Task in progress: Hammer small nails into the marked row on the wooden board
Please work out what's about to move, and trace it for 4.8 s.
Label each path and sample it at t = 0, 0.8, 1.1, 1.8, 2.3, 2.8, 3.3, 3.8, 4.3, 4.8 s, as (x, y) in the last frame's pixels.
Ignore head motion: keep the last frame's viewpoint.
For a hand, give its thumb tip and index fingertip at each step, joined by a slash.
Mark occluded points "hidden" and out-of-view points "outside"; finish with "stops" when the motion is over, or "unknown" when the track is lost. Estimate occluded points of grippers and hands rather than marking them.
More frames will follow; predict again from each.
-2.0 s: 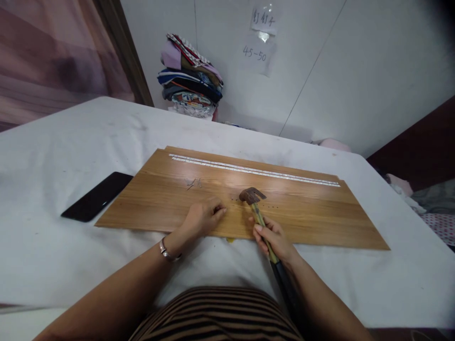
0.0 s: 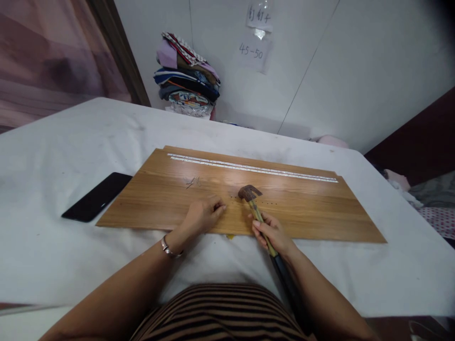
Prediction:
right hand: (253, 221)/(250, 219) (255, 222)/(251, 220) (256, 222)/(251, 218) (256, 220)/(250, 218) (256, 221)/(256, 228) (255, 221)/(255, 223) (255, 221)/(254, 222) (255, 221)/(249, 215) (255, 221)/(250, 216) (254, 222)/(254, 226)

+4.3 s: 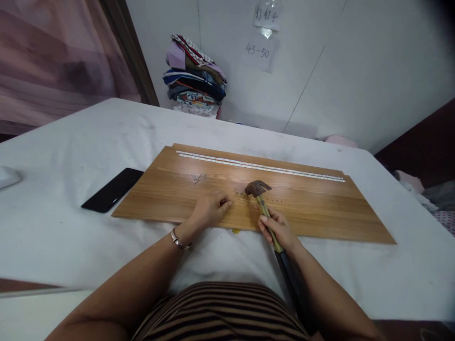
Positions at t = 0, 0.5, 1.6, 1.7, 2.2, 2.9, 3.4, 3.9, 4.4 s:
right hand: (261, 216)/(256, 212) (260, 217)/(260, 221) stops

